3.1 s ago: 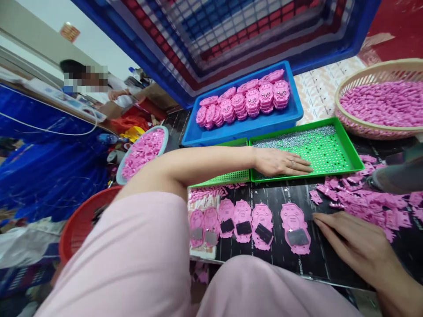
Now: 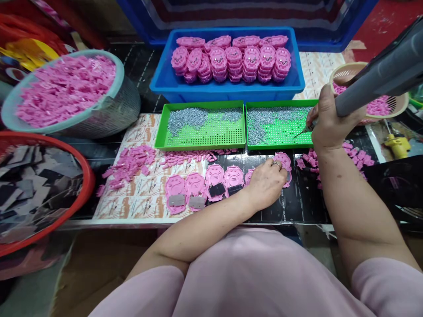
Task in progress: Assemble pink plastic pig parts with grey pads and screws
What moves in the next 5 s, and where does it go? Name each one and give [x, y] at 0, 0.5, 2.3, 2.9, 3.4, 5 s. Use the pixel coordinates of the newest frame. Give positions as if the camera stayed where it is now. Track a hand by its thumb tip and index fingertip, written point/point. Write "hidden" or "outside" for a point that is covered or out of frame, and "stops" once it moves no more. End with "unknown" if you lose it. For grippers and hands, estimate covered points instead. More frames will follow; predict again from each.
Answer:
grey electric screwdriver: [370, 86] hidden [402, 103] [361, 78] [382, 150] [392, 106]

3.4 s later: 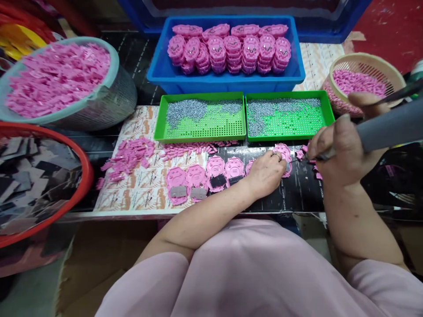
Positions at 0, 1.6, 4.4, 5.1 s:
grey electric screwdriver: [380, 134] [392, 90] [393, 135] [367, 64]
right hand: [336, 114]/[350, 95] [350, 79]/[368, 56] [331, 127]/[349, 98] [320, 72]/[330, 68]

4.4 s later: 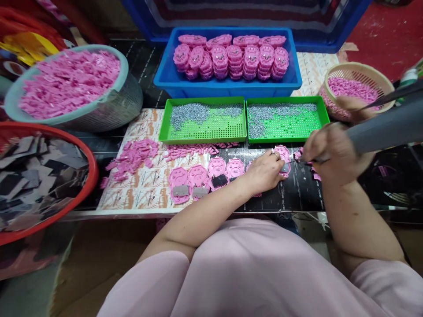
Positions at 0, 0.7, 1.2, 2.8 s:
grey electric screwdriver: [377, 134] [357, 73] [365, 114] [357, 158]
pink pig part with grey pad: [282, 162] [285, 161] [285, 162] [292, 165]
pink pig part with dark pad: [250, 167] [250, 167] [250, 167] [256, 179]
left hand: [285, 177]/[281, 167] [283, 177]/[286, 165] [280, 173]/[288, 164] [258, 178]/[259, 173]
right hand: [324, 128]/[339, 103] [315, 79]/[324, 76] [327, 101]/[341, 80] [358, 137]/[369, 127]

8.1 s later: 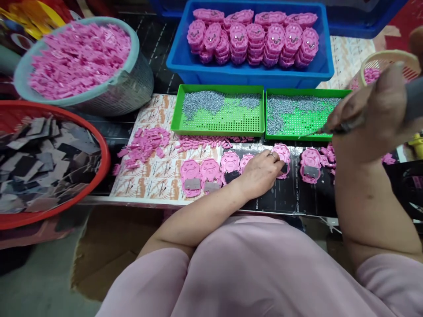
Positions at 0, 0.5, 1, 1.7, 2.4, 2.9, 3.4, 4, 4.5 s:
grey electric screwdriver: [390, 107] [371, 151] [380, 134] [377, 65] [393, 111] [412, 168] [394, 169] [368, 151] hidden
left hand: [278, 170]/[280, 167] [279, 170]/[280, 168] [279, 170]/[278, 170] [284, 172]/[280, 167] [288, 163]/[284, 152] [286, 168]/[280, 167] [283, 170]/[278, 170] [279, 177]/[274, 173] [278, 175]/[276, 172]
right hand: [374, 68]/[394, 52] [321, 141]/[339, 126] [317, 130]/[334, 104] [333, 61]/[347, 53] unknown

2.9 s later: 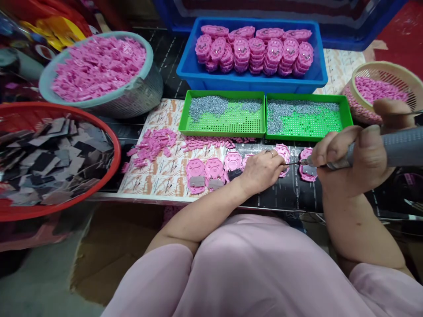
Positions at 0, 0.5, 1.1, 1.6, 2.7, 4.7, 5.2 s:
grey electric screwdriver: [387, 150] [375, 153] [355, 141] hidden [368, 148] [400, 153] hidden
pink pig part with dark pad: [282, 161] [282, 161] [282, 160] [282, 161] [283, 160] [293, 164] [292, 165]
pink pig part with dark pad: [247, 163] [247, 163] [247, 163] [247, 163] [247, 163] [247, 163] [253, 170]
left hand: [286, 166]/[280, 165] [284, 168]/[279, 169] [280, 175]/[275, 171] [279, 173]/[277, 170] [286, 170]/[281, 168] [294, 176]/[290, 159] [256, 181]/[253, 172]
right hand: [368, 130]/[392, 111] [328, 141]/[350, 118] [305, 137]/[319, 121] unknown

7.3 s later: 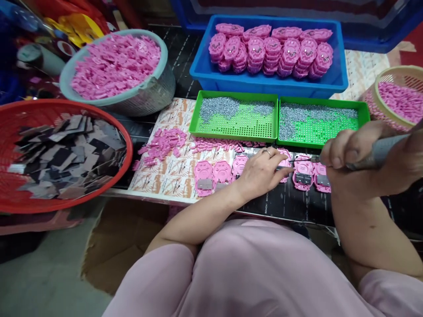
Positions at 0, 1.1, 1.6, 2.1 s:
grey electric screwdriver: [390, 150] hidden [388, 155] [404, 154]
left hand: [293, 169]/[287, 158] [289, 171]/[286, 169] [285, 174]/[285, 173] [285, 174]/[285, 172]

